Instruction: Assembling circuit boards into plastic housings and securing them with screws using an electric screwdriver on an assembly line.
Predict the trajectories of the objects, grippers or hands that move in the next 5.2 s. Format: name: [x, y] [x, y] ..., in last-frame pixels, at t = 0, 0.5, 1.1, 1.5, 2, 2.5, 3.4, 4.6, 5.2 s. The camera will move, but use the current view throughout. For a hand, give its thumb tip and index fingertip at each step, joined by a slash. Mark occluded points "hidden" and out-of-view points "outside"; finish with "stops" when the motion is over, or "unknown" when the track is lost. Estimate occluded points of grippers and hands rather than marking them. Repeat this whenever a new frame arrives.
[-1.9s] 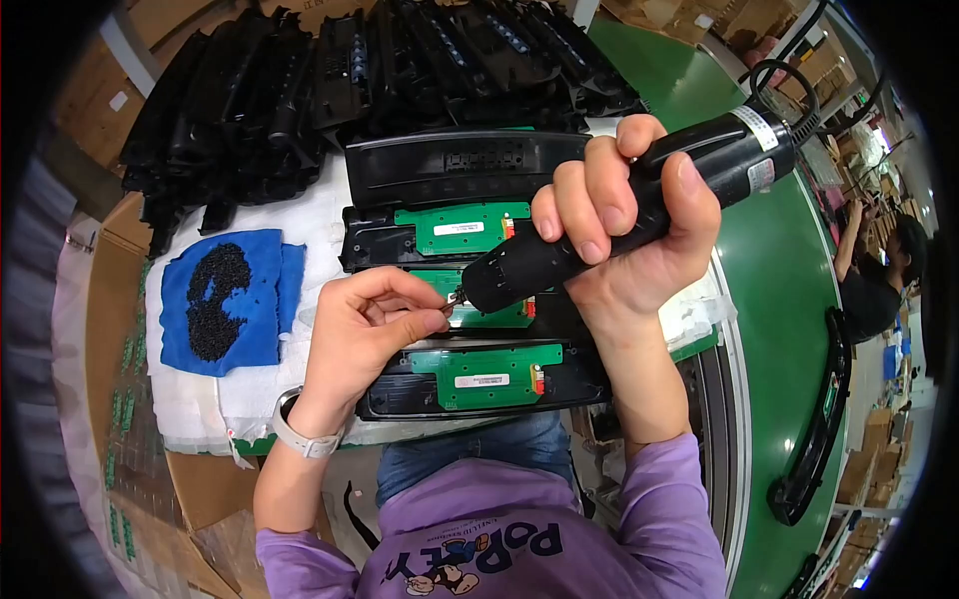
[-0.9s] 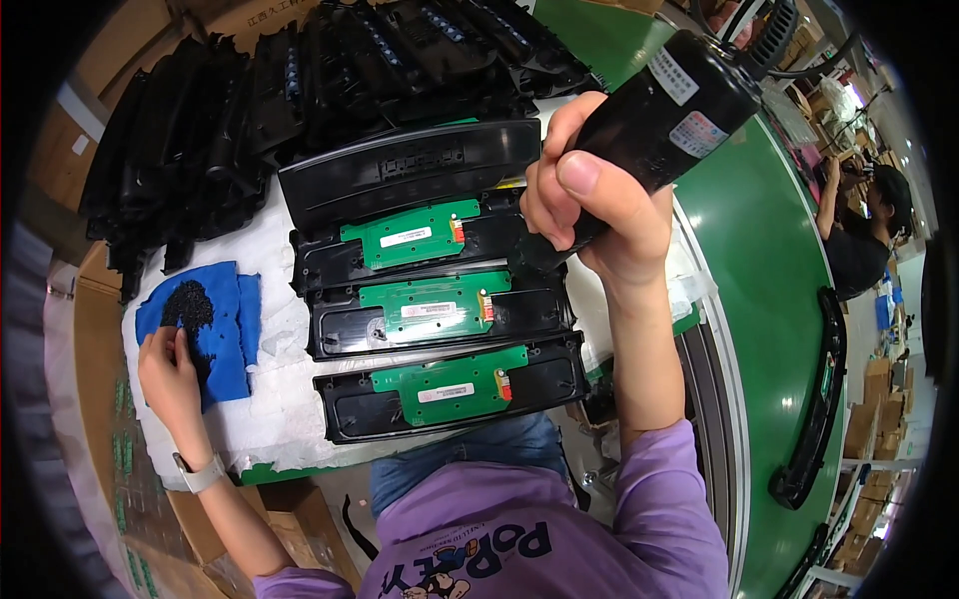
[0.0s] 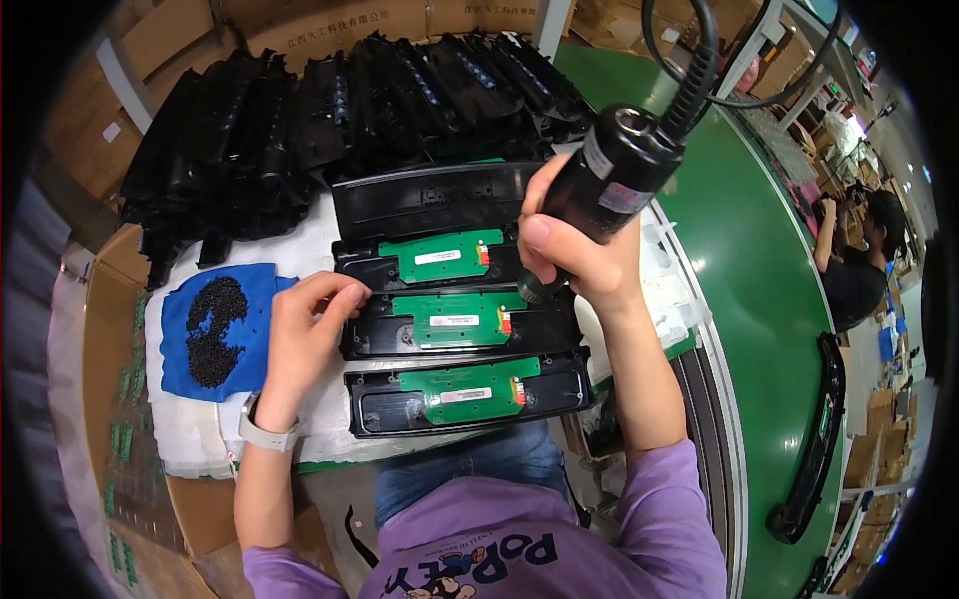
black electric screwdriver: [592, 202] [583, 224] [525, 219] [521, 214] [507, 208] [438, 180] [354, 189] [619, 214] [581, 194]
black housing with circuit board: [457, 322] [457, 322] [457, 322] [457, 322] [457, 322] [457, 322] [457, 322] [462, 316] [465, 262]
left hand: [358, 291]/[362, 294] [414, 343]/[420, 339] [411, 342]/[408, 331] [407, 339]/[404, 328] [399, 342]/[387, 323] [383, 333]/[378, 307] [382, 336]/[379, 311] [385, 352]/[373, 310] [385, 262]/[362, 255]
right hand: [524, 228]/[538, 210] [643, 176]/[585, 151] [562, 150]/[513, 144] [566, 143]/[516, 140] [551, 123]/[501, 136] [381, 189]/[381, 175] [312, 237]/[331, 228] [598, 226]/[610, 195] [549, 258]/[569, 205]

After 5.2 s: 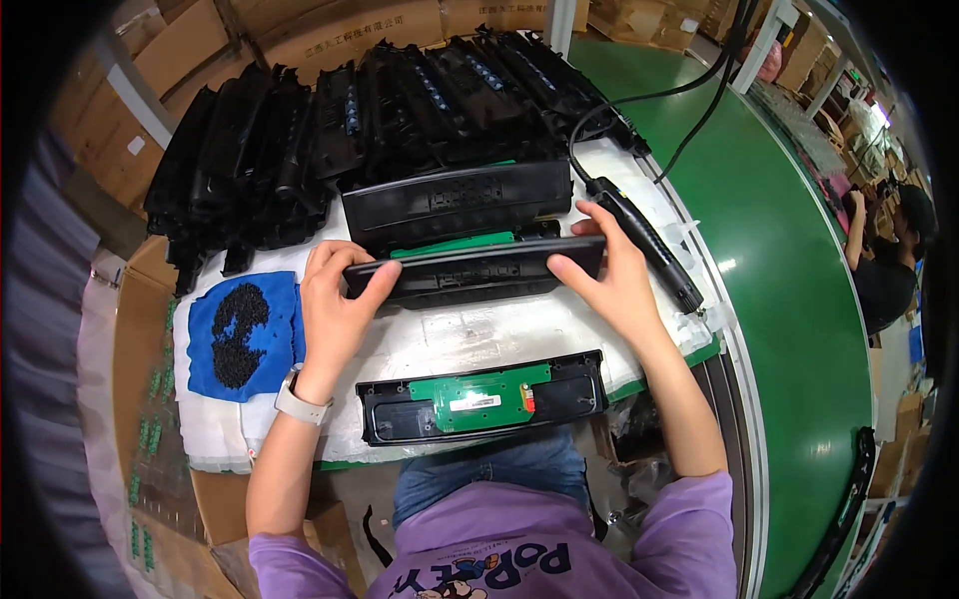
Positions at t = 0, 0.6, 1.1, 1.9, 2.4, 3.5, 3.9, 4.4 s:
black housing with circuit board: [475, 271] [463, 265] [462, 271] [472, 305] [473, 302] [477, 336] stops
black housing with button panel: [457, 201] [446, 201] [446, 204] [448, 229] [464, 212] [479, 295] [469, 295] [479, 287]
left hand: [394, 273]/[372, 267] [376, 285]/[351, 263] [400, 302]/[360, 257] [404, 322]/[375, 261] [406, 321]/[367, 254] [408, 324]/[393, 244] [426, 355]/[443, 280] [440, 329]/[451, 247]
right hand: [558, 265]/[580, 208] [494, 208]/[515, 176] [484, 190]/[497, 164] [478, 246]/[493, 203] [512, 237]/[528, 202] [487, 316]/[486, 289] [487, 307]/[491, 276] [466, 298]/[484, 274]

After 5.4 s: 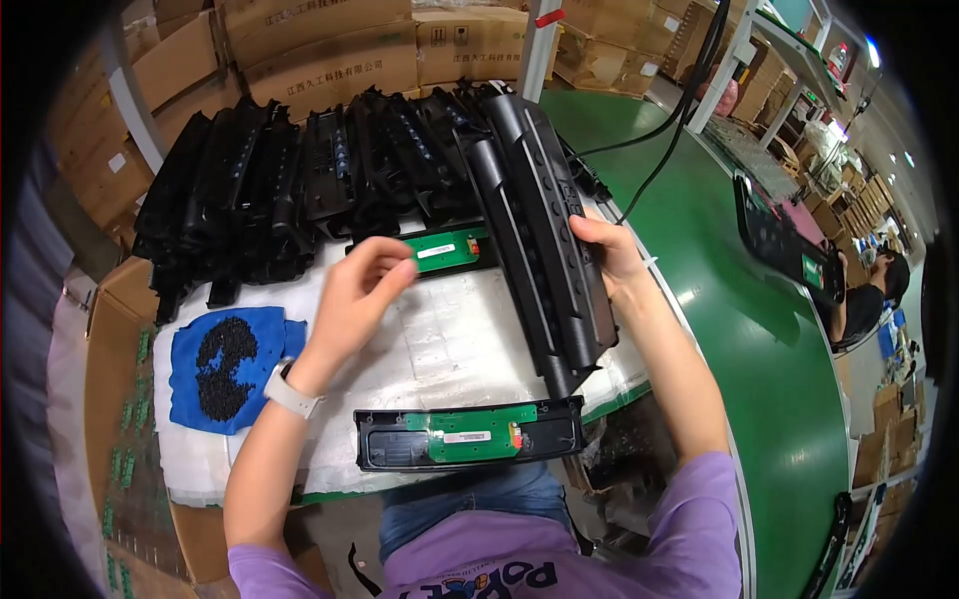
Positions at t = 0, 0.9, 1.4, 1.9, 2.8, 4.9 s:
black housing with circuit board: [527, 252] [500, 239] [527, 254] [587, 280] [562, 233] [804, 511]
black housing with button panel: [557, 225] [536, 237] [560, 248] [595, 278] [590, 226] [814, 510]
black housing with circuit board: [502, 262] [465, 232] [489, 239] [575, 236] [531, 232] [792, 514]
left hand: [411, 265]/[408, 251] [490, 239]/[469, 229] [528, 252]/[461, 217] [597, 256]/[509, 201] [412, 294]/[389, 242] [451, 478]/[469, 413]
right hand: [567, 219]/[529, 210] [556, 222]/[499, 213] [572, 229]/[512, 223] [605, 214]/[522, 202] [602, 204]/[545, 197] [846, 473]/[855, 488]

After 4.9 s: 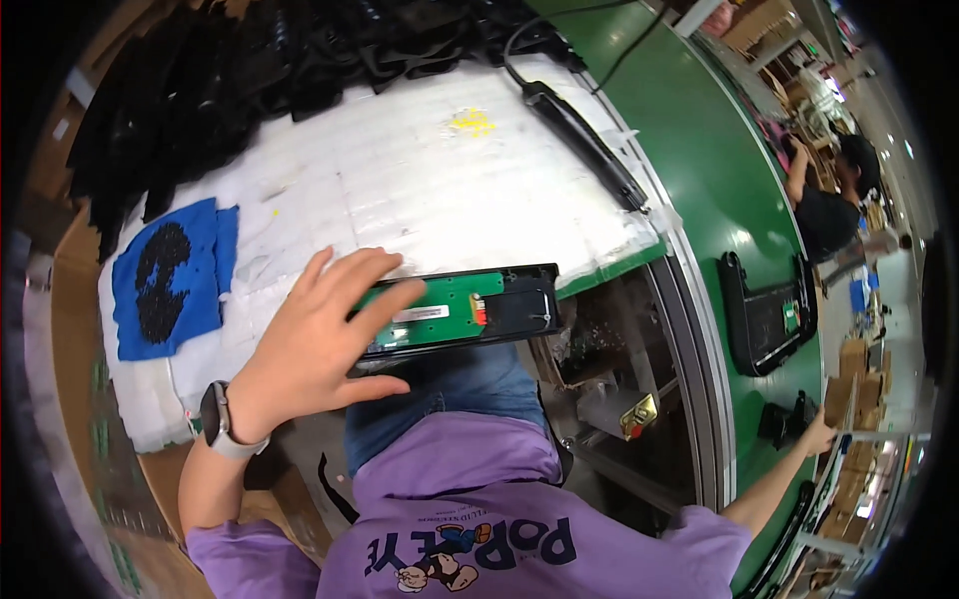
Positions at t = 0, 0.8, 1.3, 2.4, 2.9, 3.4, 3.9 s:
black housing with circuit board: [427, 314] [360, 212] [360, 217] [336, 234] [316, 231] [331, 226] [312, 238]
left hand: [400, 373]/[413, 288] [352, 270]/[353, 206] [360, 267]/[354, 206] [397, 244]/[394, 187] [362, 227]/[355, 162] [388, 242]/[381, 181] [355, 244]/[339, 186]
right hand: [823, 405]/[832, 424] [342, 50]/outside [284, 70]/[287, 13] [97, 172]/[90, 136] [101, 172]/[87, 130] [87, 144]/[93, 119] [94, 129]/[98, 109]

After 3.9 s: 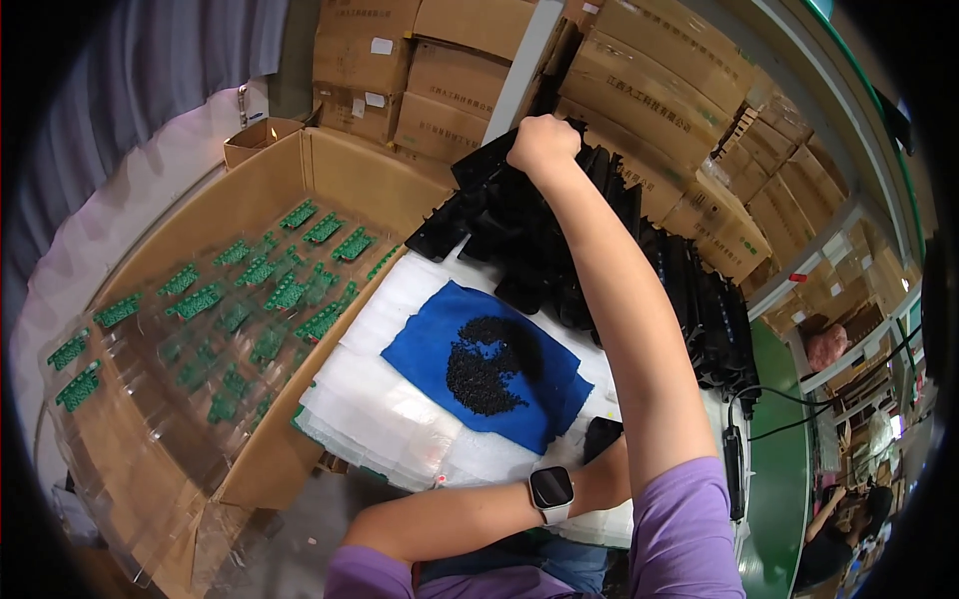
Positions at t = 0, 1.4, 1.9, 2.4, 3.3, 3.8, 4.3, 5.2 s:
black housing with circuit board: [607, 439] [653, 401] stops
empty black plastic housing: hidden [676, 429] [633, 517] [637, 466] [649, 441] stops
empty black plastic housing: [506, 153] [714, 386] [713, 465] [704, 464] [624, 511] [623, 511] [620, 502] [638, 471]
empty black plastic housing: hidden hidden hidden hidden [487, 148] [482, 133] [409, 108] [630, 520]
left hand: [660, 474]/[673, 441] [616, 389]/[649, 369] [593, 518]/[611, 512] [619, 493]/[625, 457] [449, 152]/[435, 163] [441, 126]/[428, 135] [337, 138]/[333, 142] [604, 485]/[613, 474]
right hand: [523, 157]/[533, 144] [727, 489]/[740, 477] [727, 519]/[734, 505] [716, 521]/[729, 513] [646, 541]/[664, 514] [646, 539]/[665, 512] [644, 533]/[660, 506] [634, 550]/[645, 528]

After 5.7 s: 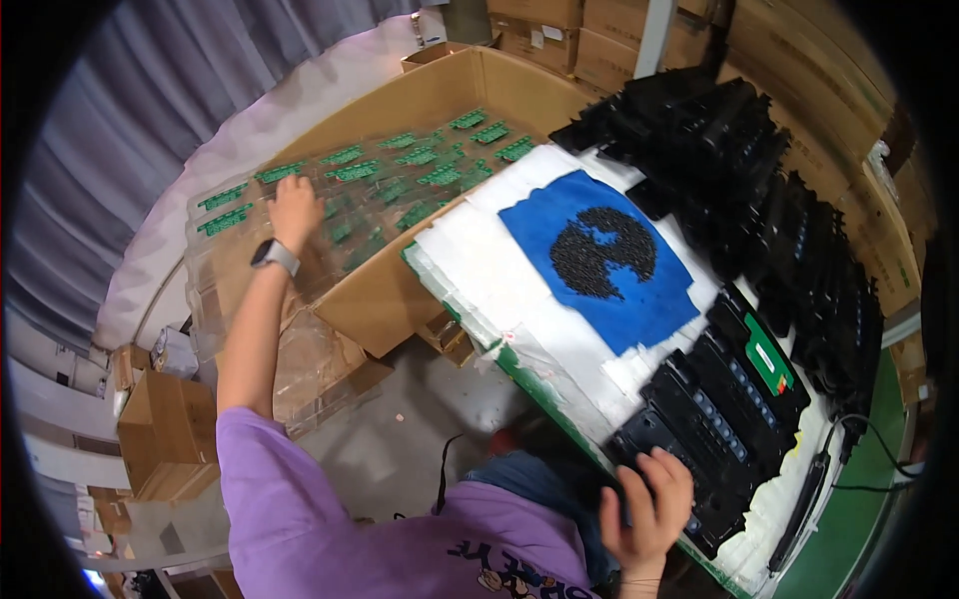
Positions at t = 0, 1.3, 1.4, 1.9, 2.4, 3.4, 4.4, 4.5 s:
green circuit boards: [225, 222] [238, 197] [237, 197] [266, 173] [282, 174] [314, 95] [836, 348] [842, 324]
green circuit board: [280, 172] [280, 172] [280, 172] [288, 172] [294, 173] [315, 94] [810, 403] [810, 396]
left hand: [318, 201]/[303, 183] [220, 216]/[226, 196] [217, 213]/[224, 199] [256, 173]/[261, 163] [280, 185]/[277, 173] [305, 110]/[298, 112] [789, 368]/[801, 347] [789, 335]/[793, 325]
right hand: [613, 493]/[627, 473] [513, 357]/[505, 312] unknown

